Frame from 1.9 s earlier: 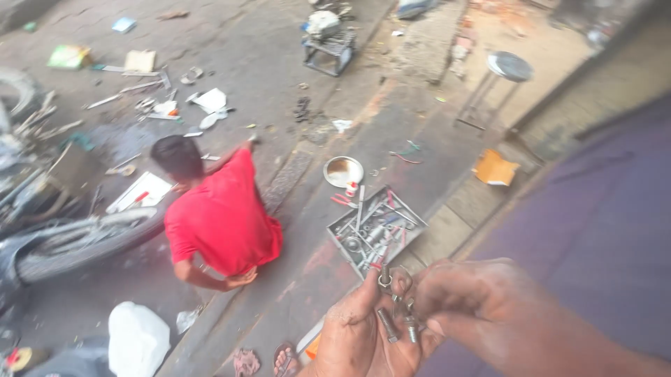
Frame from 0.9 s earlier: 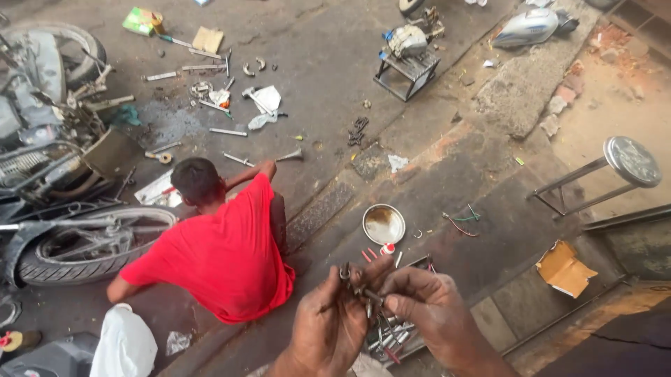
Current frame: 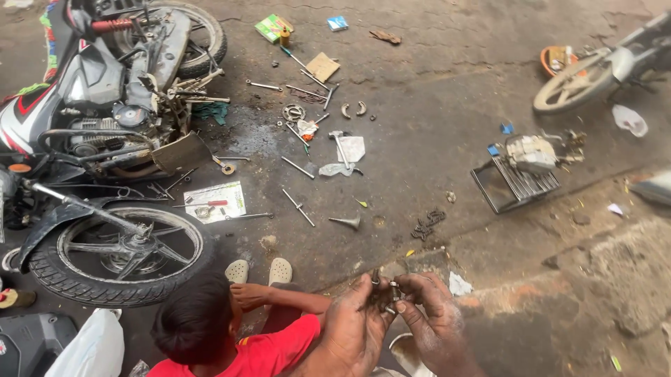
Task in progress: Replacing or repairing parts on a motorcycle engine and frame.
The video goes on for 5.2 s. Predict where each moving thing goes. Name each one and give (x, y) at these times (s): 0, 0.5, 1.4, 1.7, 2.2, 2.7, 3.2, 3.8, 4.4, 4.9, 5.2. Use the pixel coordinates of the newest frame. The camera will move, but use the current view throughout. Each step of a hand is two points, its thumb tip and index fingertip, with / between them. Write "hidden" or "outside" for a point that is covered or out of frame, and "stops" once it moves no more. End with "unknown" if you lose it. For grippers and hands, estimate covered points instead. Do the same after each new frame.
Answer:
handful of bolts and washers: (386, 293) (335, 190) (202, 171) (176, 153) hidden hidden hidden hidden hidden hidden hidden
left hand: (361, 272)/(378, 279) (321, 190)/(332, 191) (192, 168)/(197, 163) (170, 156)/(173, 150) (137, 128)/(140, 133) stops
right hand: (398, 302)/(399, 280) (344, 174)/(339, 165) (253, 109)/(251, 110) (229, 112)/(226, 113) (190, 110)/(187, 110) (180, 107)/(179, 106) stops

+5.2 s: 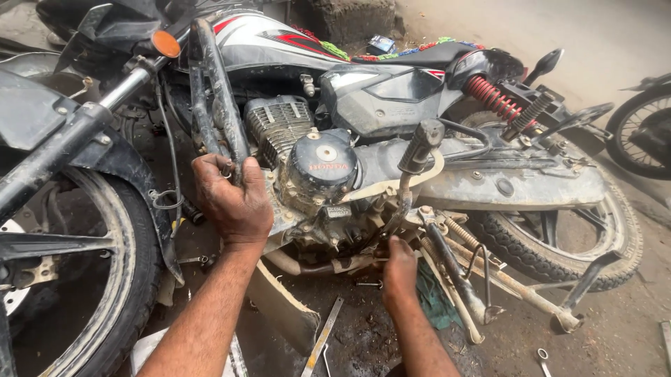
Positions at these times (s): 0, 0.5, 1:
left hand: (250, 157)/(229, 165) (249, 161)/(230, 168) (395, 244)/(388, 255)
right hand: (396, 238)/(386, 244) (393, 236)/(378, 246) (394, 295)/(394, 268)

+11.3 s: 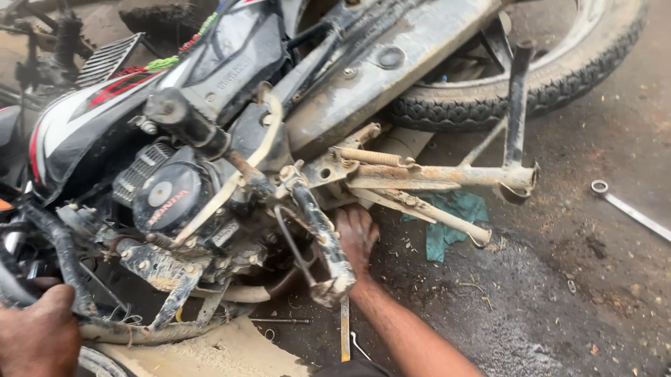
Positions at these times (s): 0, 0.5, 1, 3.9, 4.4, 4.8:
slim offset ring spanner: (360, 347) (360, 347) (360, 347) (360, 347) (392, 374) outside
right hand: (316, 235)/(336, 215) (280, 235)/(293, 219) (294, 218)/(291, 236) unknown

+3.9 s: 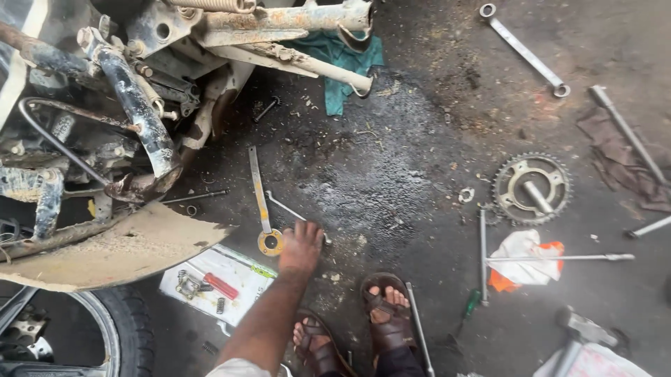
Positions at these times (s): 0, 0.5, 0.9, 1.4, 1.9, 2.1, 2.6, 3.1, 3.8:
slim offset ring spanner: (294, 214) (303, 216) (374, 255) (313, 204) (242, 144) (209, 118) (213, 115) (210, 131) (207, 153)
left hand: (303, 254)/(318, 224) (304, 235)/(321, 214) (352, 256)/(362, 237) (99, 116)/(80, 98) (64, 110)/(46, 81) (52, 122)/(46, 94) outside outside outside

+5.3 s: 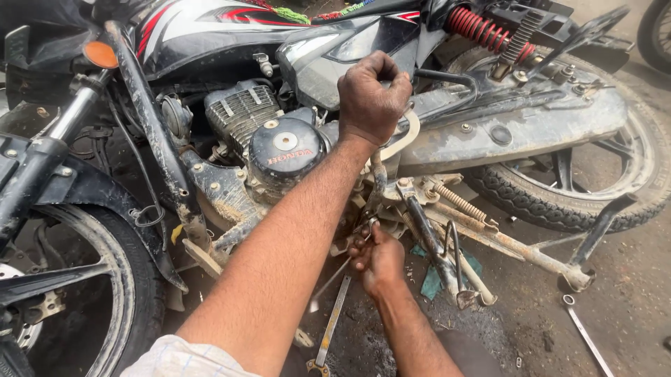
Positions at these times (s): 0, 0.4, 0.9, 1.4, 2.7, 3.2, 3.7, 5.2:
slim offset ring spanner: (338, 272) (337, 269) (369, 240) hidden (344, 254) (345, 264) (333, 272) (367, 246)
left hand: (403, 72)/(398, 83) (400, 74)/(397, 84) (407, 71)/(395, 65) (410, 77)/(416, 51) (415, 84)/(411, 81) (416, 85)/(415, 79) (414, 91)/(418, 84) (415, 91)/(417, 89)

